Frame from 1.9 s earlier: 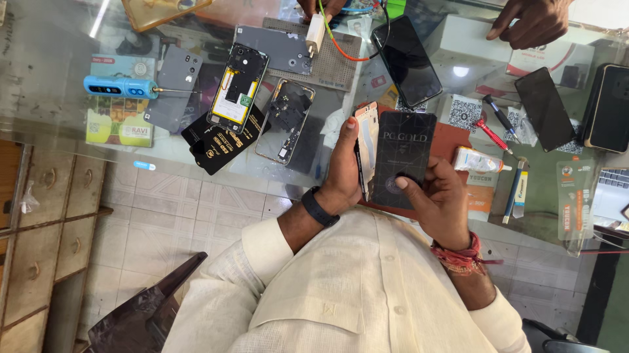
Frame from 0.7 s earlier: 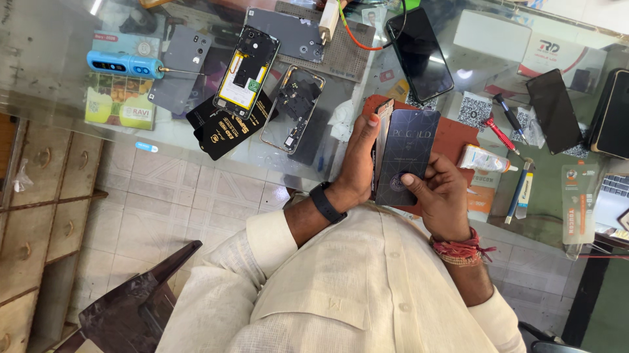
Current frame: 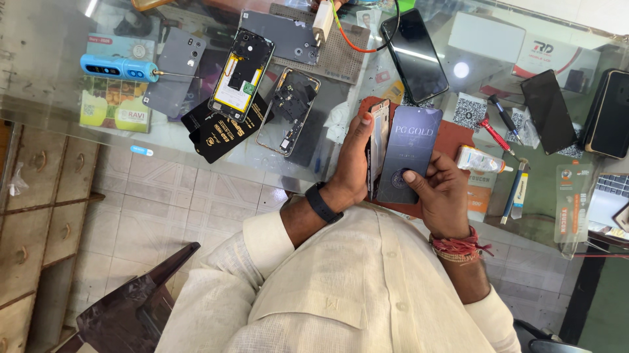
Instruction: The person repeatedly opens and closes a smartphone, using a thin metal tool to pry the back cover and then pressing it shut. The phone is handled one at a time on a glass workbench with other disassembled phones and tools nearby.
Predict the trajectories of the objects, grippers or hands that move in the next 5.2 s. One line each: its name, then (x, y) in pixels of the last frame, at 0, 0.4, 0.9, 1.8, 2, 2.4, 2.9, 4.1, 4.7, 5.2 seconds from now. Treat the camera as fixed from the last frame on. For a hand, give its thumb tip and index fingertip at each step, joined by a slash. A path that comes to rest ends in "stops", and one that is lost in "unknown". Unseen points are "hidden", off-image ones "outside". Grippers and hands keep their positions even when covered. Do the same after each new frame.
smartphone with loose black screen and exposed internals: (396, 154) (395, 155) (396, 156) (386, 152) (383, 151) (375, 149) (372, 146) (371, 142) (372, 144) (375, 152)
thin metal tweezers: hidden hidden hidden (460, 190) (463, 191) hidden hidden (466, 191) (448, 182) (457, 186)
left hand: (363, 115)/(387, 105) (365, 117)/(386, 112) (368, 119)/(393, 112) (354, 116)/(399, 119) (348, 113)/(399, 113) (336, 108)/(391, 111) (333, 110)/(390, 118) (372, 131)/(388, 102) (365, 131)/(366, 115) (377, 146)/(378, 133)
right hand: (405, 174)/(410, 156) (402, 176)/(408, 158) (399, 175)/(402, 153) (385, 176)/(407, 140) (385, 173)/(406, 143) (391, 191)/(410, 163) (396, 188)/(403, 164) (386, 195)/(419, 161) (394, 179)/(400, 174) (398, 175)/(403, 166)

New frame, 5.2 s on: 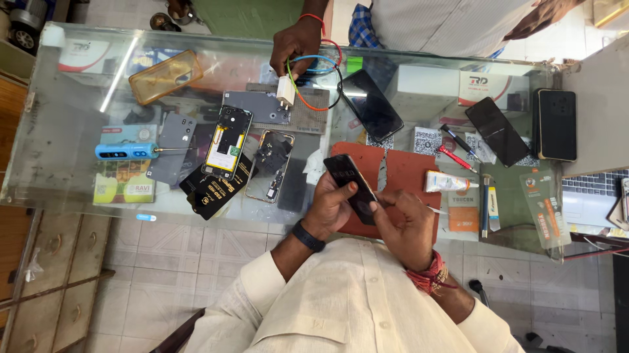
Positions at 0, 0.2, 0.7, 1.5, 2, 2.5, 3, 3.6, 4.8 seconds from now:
smartphone with loose black screen and exposed internals: (353, 188) (354, 189) (373, 195) (378, 195) (376, 199) (378, 201) (378, 200) (367, 210) (378, 195)
thin metal tweezers: (429, 208) (431, 208) (407, 202) hidden hidden (416, 205) (416, 204) (394, 189) hidden
left hand: (354, 183)/(353, 172) (354, 182)/(355, 171) (379, 203)/(370, 194) (380, 201)/(369, 199) (380, 203)/(370, 198) (381, 206)/(373, 200) (381, 205)/(372, 200) (376, 197)/(378, 190) (378, 202)/(368, 202)
right hand: (376, 206)/(378, 197) (377, 205)/(381, 202) (384, 194)/(384, 186) (391, 194)/(389, 182) (392, 195)/(399, 193) (395, 199)/(395, 200) (399, 193)/(399, 198) (394, 190)/(394, 189) (397, 191)/(394, 181)

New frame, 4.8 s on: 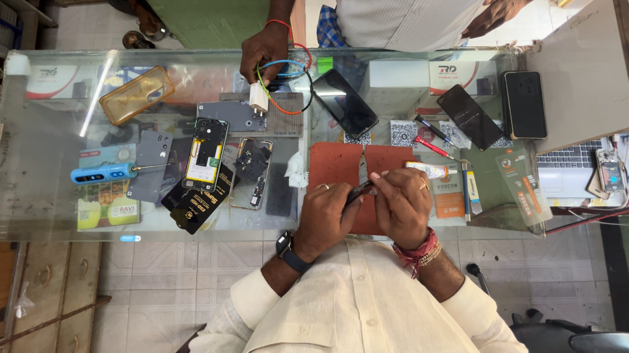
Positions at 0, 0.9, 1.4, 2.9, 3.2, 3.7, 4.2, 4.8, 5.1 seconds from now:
smartphone with loose black screen and exposed internals: (360, 191) (331, 180) (348, 175) (342, 175) (341, 175) (342, 176) (345, 176) (352, 174) (356, 179)
left hand: (361, 198)/(351, 199) (322, 155)/(321, 153) (332, 166)/(339, 163) (328, 165)/(336, 157) (335, 171)/(335, 161) (339, 176)/(326, 154) (348, 188)/(338, 147) (362, 201)/(352, 151) (368, 203)/(355, 157)
right hand: (377, 185)/(372, 175) (343, 225)/(341, 199) (375, 193)/(369, 186) (355, 205)/(365, 194) (359, 201)/(364, 200) (361, 205)/(362, 202) (347, 221)/(353, 190) (353, 210)/(356, 185) (353, 201)/(357, 188)

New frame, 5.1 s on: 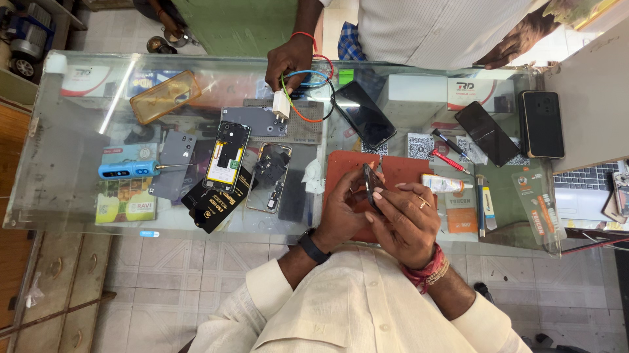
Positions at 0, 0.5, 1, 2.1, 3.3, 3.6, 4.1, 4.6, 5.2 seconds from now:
smartphone with loose black screen and exposed internals: (372, 188) (374, 183) (374, 183) (366, 180) (362, 186) (362, 184) (364, 186) (364, 187) (335, 181)
thin metal tweezers: hidden hidden hidden hidden (412, 209) (410, 208) (414, 209) (428, 211) (424, 210)
left hand: (383, 212)/(372, 166) (380, 198)/(361, 160) (361, 185)/(366, 174) (366, 195)/(370, 179) (359, 179)/(377, 181) (358, 173)/(376, 179) (359, 171)/(377, 178) (355, 168)/(380, 179) (328, 188)/(354, 150)
right hand: (369, 210)/(375, 197) (379, 196)/(387, 188) (405, 166)/(407, 160) (375, 224)/(382, 213) (371, 222)/(372, 216) (369, 224)/(370, 216) (372, 222)/(373, 216) (368, 224)/(377, 214) (366, 211)/(372, 205)

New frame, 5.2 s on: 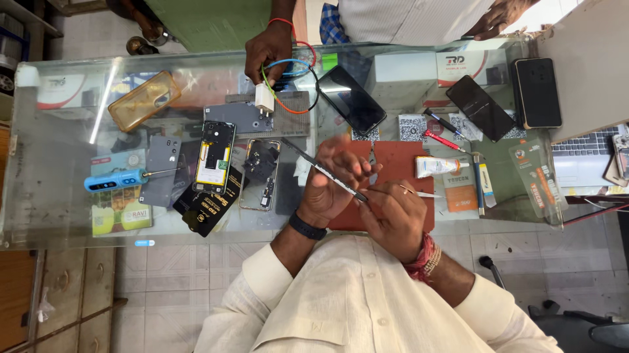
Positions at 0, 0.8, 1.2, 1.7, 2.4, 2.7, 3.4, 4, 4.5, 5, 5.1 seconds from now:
smartphone with loose black screen and exposed internals: (326, 173) (339, 159) (359, 152) (350, 167) (345, 160) (347, 159) (350, 159) (352, 159) (353, 166) (349, 163) (349, 163)
left hand: (319, 181)/(343, 139) (312, 144)/(365, 121) (352, 157)/(352, 135) (329, 160)/(364, 141) (325, 144)/(367, 143) (330, 143)/(369, 143) (332, 146)/(372, 141) (367, 174)/(375, 133) (370, 185)/(373, 137) (365, 180)/(366, 136) (366, 181)/(368, 137)
right hand: (361, 201)/(366, 194) (363, 202)/(363, 198) (390, 183)/(391, 178) (385, 202)/(390, 190) (367, 201)/(362, 188) (375, 202)/(365, 188) (379, 206)/(368, 192) (389, 198)/(393, 188) (395, 194)/(400, 191) (395, 195)/(396, 191) (392, 198)/(393, 193)

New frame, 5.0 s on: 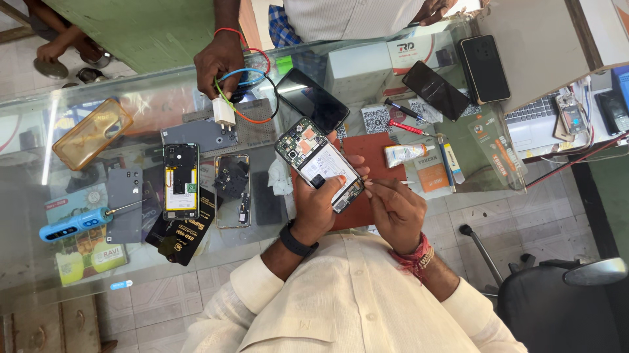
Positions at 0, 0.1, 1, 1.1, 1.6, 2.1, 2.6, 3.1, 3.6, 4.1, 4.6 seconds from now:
smartphone with loose black screen and exposed internals: (320, 165) (320, 165) (345, 181) (343, 184) (350, 179) stops
thin metal tweezers: (399, 182) (398, 183) (385, 185) (386, 185) (381, 185) (385, 184) (387, 185) (390, 184) (384, 184) stops
left hand: (339, 179)/(333, 136) (340, 180)/(335, 136) (345, 188)/(355, 170) (338, 200)/(352, 168) (340, 195)/(352, 159) (340, 191)/(352, 159) (345, 192)/(357, 165) (346, 192)/(357, 164) (342, 191)/(354, 159) (346, 189)/(357, 162) (347, 187)/(357, 164)
right hand: (370, 189)/(371, 185) (368, 192)/(367, 187) (349, 203)/(343, 197) (348, 209)/(341, 203) (345, 219)/(344, 219) (345, 212)/(344, 215) (347, 221)/(340, 216) (351, 214)/(343, 218) (352, 215)/(345, 214) stops

